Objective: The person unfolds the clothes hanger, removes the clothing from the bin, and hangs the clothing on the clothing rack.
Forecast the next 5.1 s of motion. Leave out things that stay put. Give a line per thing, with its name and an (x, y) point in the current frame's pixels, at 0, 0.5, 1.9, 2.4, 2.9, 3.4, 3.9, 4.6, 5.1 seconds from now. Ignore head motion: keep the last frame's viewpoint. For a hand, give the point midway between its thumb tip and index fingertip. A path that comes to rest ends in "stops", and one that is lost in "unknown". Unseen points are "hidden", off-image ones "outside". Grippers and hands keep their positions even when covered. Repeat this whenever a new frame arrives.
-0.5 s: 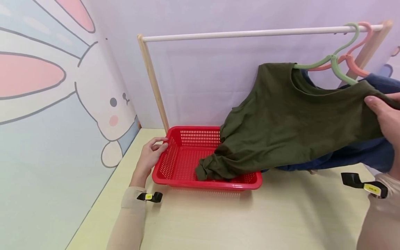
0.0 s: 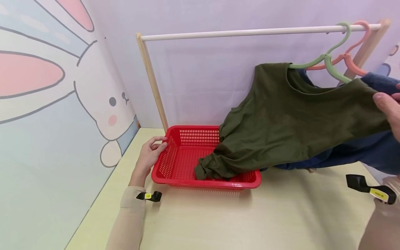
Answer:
olive green shirt: (293, 120) (293, 119) (293, 119) (293, 118) (292, 118) (292, 116) (292, 111) (289, 118) (289, 116)

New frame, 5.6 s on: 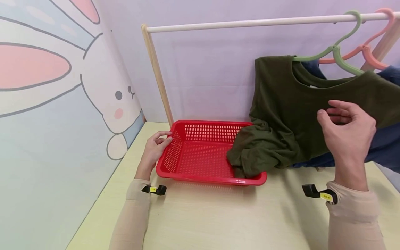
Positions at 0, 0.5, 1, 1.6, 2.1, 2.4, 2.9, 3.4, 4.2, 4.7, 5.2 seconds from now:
olive green shirt: (300, 113) (300, 113) (300, 113) (300, 113) (300, 113) (298, 113) (299, 113) (300, 113) (300, 110) (302, 106) (307, 108)
right hand: (330, 105) (313, 108) (278, 120) (265, 129) (260, 138) (259, 143) (260, 145) (262, 147) (278, 131) (304, 120) (324, 114)

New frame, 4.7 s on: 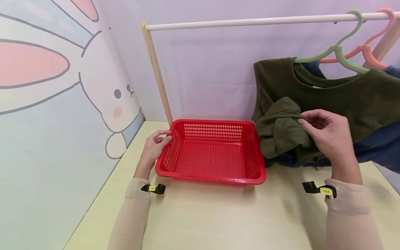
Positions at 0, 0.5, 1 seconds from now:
right hand: (303, 120) (324, 114) (329, 112)

